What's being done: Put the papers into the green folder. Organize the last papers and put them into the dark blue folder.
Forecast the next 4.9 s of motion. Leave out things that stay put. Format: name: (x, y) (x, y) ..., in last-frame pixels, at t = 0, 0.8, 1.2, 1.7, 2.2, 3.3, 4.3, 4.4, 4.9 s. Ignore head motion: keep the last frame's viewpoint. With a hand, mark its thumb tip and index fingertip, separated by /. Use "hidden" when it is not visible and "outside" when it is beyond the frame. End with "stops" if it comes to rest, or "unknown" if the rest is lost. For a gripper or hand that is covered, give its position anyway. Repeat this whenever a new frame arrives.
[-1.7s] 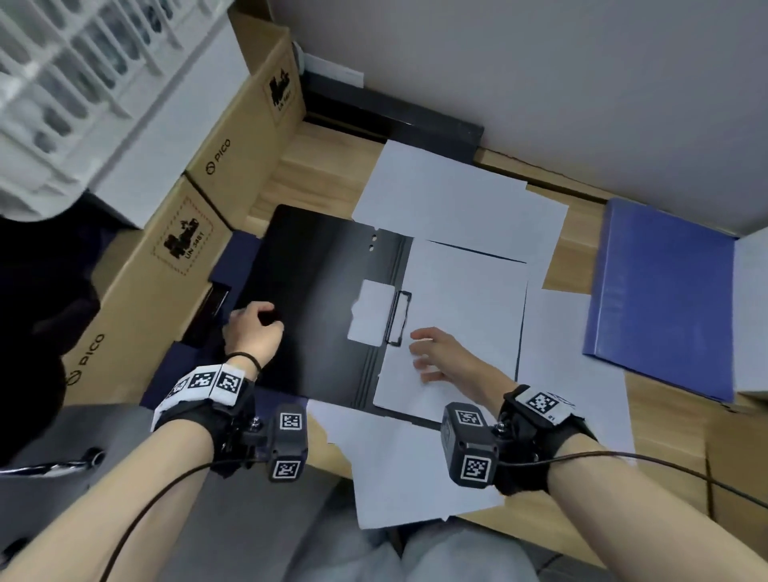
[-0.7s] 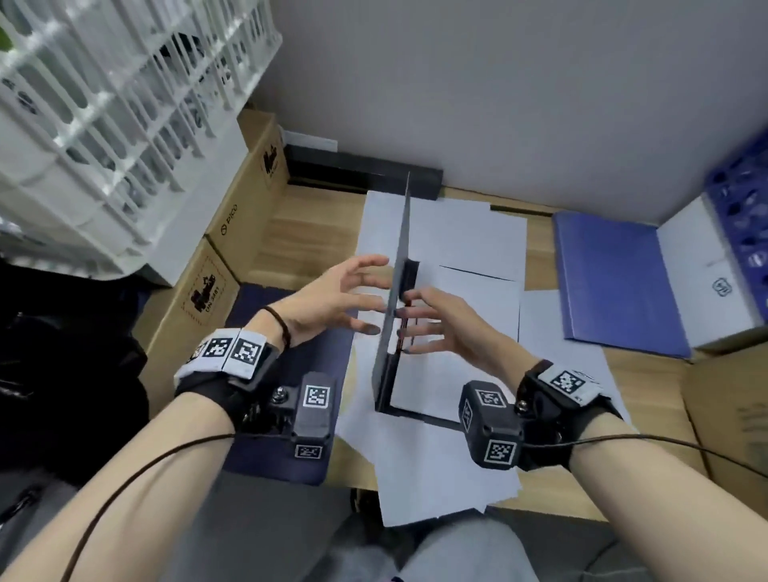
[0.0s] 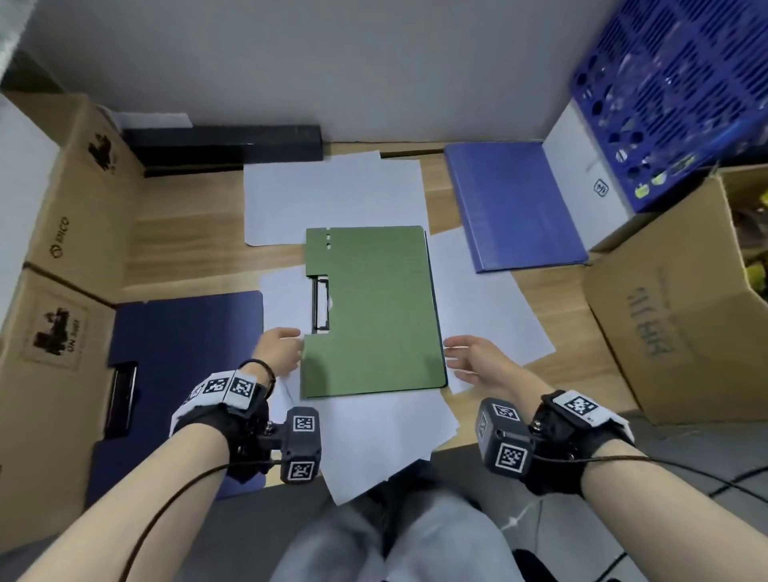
green folder: (373, 311) (366, 240) (438, 226) (491, 211) (514, 199) stops
stack of white papers: (366, 430) (366, 430) (366, 430) (366, 430) (366, 430) (362, 361) (403, 347) (403, 348) (409, 339)
left hand: (296, 349)/(306, 338) (307, 287)/(315, 272) (389, 247)/(400, 237) (465, 210)/(472, 209) (393, 259)/(399, 262) (299, 329)/(280, 322) (335, 319)/(317, 318) (335, 323)/(318, 317) (356, 325)/(334, 315)
right hand: (461, 354)/(444, 347) (448, 296)/(447, 304) (467, 275)/(455, 286) (515, 251)/(513, 251) (530, 245)/(526, 243) (397, 324)/(401, 319) (443, 299)/(444, 302) stops

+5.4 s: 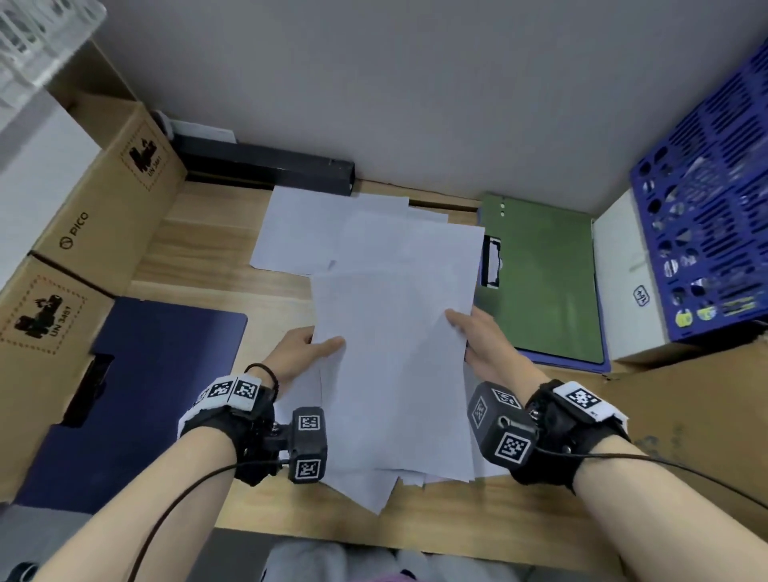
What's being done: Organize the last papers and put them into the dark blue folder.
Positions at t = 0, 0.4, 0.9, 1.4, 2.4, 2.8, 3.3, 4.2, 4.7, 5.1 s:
stack of white papers: (394, 358) (408, 265) (395, 294) (396, 290) (428, 402) (415, 413) (356, 395) (383, 384) (359, 254) (367, 261)
left hand: (344, 338)/(340, 339) (356, 290)/(349, 270) (355, 295)/(344, 269) (344, 289)/(344, 262) (371, 343)/(386, 337) (348, 347)/(354, 341) (304, 358)/(304, 344) (344, 335)/(340, 326) (327, 245)/(324, 238) (343, 265)/(331, 252)
right hand: (442, 315)/(434, 307) (456, 297)/(447, 284) (446, 306)/(440, 282) (465, 297)/(456, 269) (480, 370)/(467, 365) (462, 378)/(453, 377) (391, 353)/(377, 352) (421, 346)/(428, 341) (412, 277)/(411, 266) (424, 291)/(413, 269)

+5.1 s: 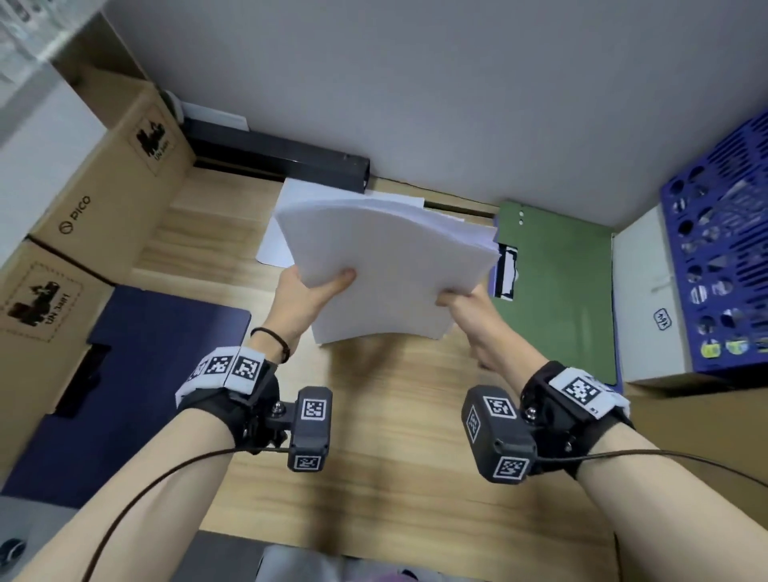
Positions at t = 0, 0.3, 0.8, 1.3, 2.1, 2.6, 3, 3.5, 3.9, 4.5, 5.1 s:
stack of white papers: (384, 269) (388, 264) (398, 293) (355, 356) (334, 317) (347, 321) (368, 344) (377, 308) (401, 209) (409, 252) (376, 287)
left hand: (358, 271)/(346, 256) (357, 268)/(348, 244) (357, 264)/(357, 265) (304, 329)/(313, 321) (281, 303)/(288, 284) (288, 304)/(298, 299) (326, 305)/(327, 302) (332, 281)/(325, 273) (345, 217)/(344, 198) (343, 269)/(353, 245) (320, 271)/(320, 261)
right hand: (440, 302)/(431, 279) (439, 297)/(427, 276) (450, 281)/(439, 276) (402, 285)/(410, 277) (394, 305)/(389, 333) (413, 300)/(419, 293) (409, 325)/(409, 324) (432, 302)/(427, 288) (454, 245)/(454, 232) (472, 289)/(461, 269) (468, 297)/(456, 285)

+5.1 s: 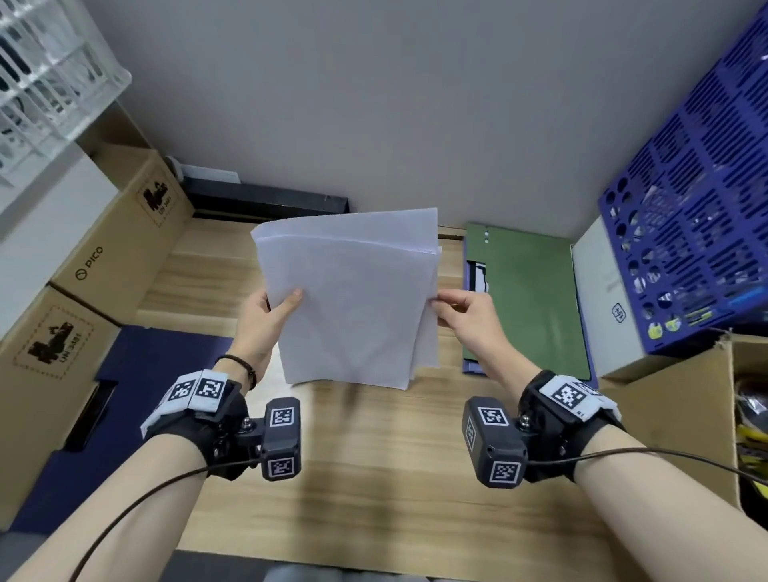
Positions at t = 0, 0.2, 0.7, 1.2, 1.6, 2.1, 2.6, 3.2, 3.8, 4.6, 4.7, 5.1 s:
stack of white papers: (353, 300) (343, 304) (351, 291) (357, 301) (353, 273) (366, 278) (369, 298) (381, 367) (376, 281) (384, 250) (378, 238) (357, 289)
left hand: (303, 289)/(303, 282) (285, 292)/(290, 285) (301, 279)/(304, 264) (313, 315)/(316, 277) (317, 270)/(308, 250) (307, 287)/(318, 265) (305, 299)/(321, 279) (332, 293)/(343, 287) (288, 270)/(296, 252) (334, 275)/(321, 284) (349, 275)/(359, 273) (336, 309)/(327, 290)
right hand: (435, 302)/(423, 292) (428, 303)/(420, 296) (405, 315)/(423, 284) (414, 311)/(419, 280) (419, 273)/(410, 252) (427, 281)/(407, 271) (426, 289)/(420, 294) (416, 330)/(408, 327) (461, 283)/(457, 272) (457, 275)/(452, 267) (450, 277)/(442, 265) (426, 330)/(420, 320)

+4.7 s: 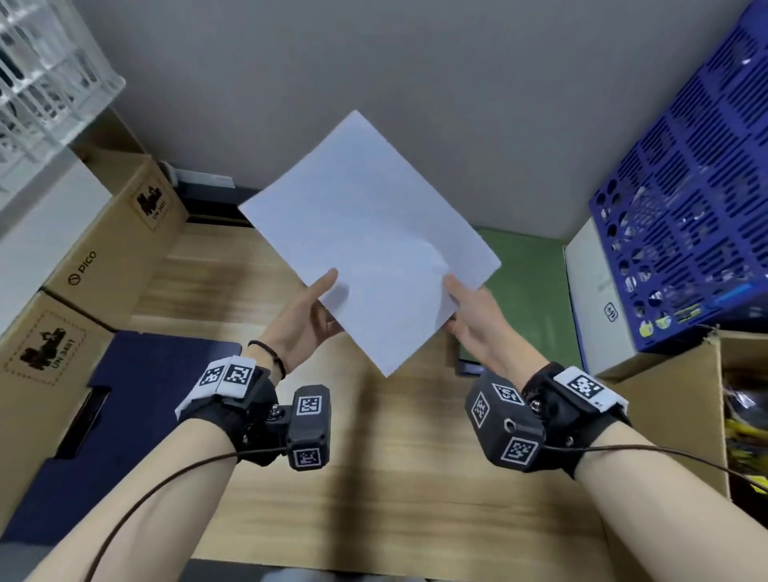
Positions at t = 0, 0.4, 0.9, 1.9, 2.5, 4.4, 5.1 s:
stack of white papers: (372, 240) (352, 291) (333, 371) (313, 373) (397, 363) (281, 297) (349, 363)
dark blue folder: (134, 414) (134, 414) (134, 414) (150, 415) (310, 344) (352, 335) (251, 373)
left hand: (343, 277)/(354, 275) (331, 311)/(322, 292) (295, 387)/(295, 375) (187, 438)/(170, 401) (321, 405)/(326, 377) (219, 343)/(225, 340) (208, 374)/(209, 347)
right hand: (444, 278)/(436, 267) (421, 331)/(415, 321) (363, 365)/(363, 377) (333, 377)/(329, 371) (418, 371)/(429, 372) (303, 317)/(295, 314) (369, 364)/(370, 360)

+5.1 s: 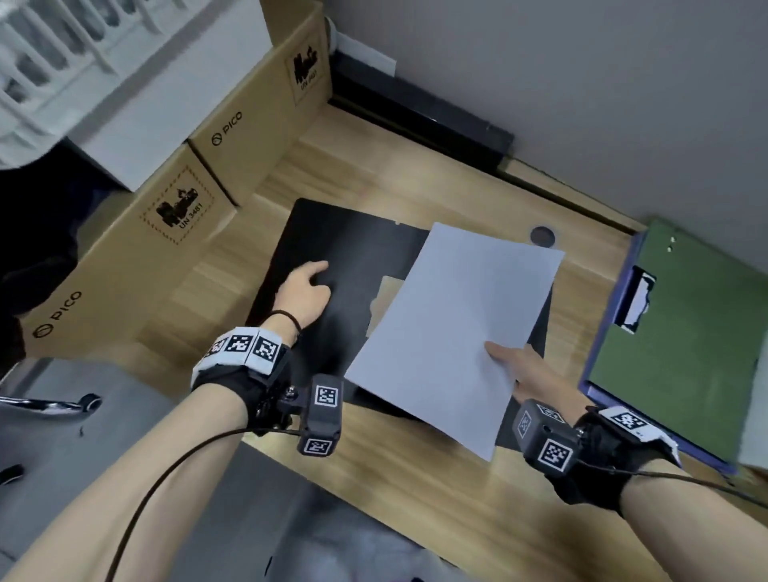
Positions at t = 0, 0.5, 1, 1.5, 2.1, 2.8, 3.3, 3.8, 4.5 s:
stack of white papers: (456, 330) (492, 375) (494, 377) (478, 375) (468, 372) (470, 376) (460, 368) stops
dark blue folder: (354, 300) (371, 314) (363, 322) (363, 322) (363, 322) (363, 322) (363, 322) (363, 322) (365, 336)
left hand: (319, 290)/(324, 260) (366, 307)/(360, 284) (415, 324)/(398, 306) (409, 327)/(400, 318) (410, 335)/(401, 333) (416, 341)/(405, 331) (408, 340)/(395, 333) (401, 332)/(395, 325) (272, 312)/(242, 305)
right hand: (482, 343)/(480, 336) (524, 382)/(520, 383) (522, 384)/(521, 382) (508, 382)/(507, 376) (501, 374)/(495, 363) (499, 382)/(491, 375) (491, 376)/(482, 369) (517, 372)/(505, 363) (413, 343)/(420, 334)

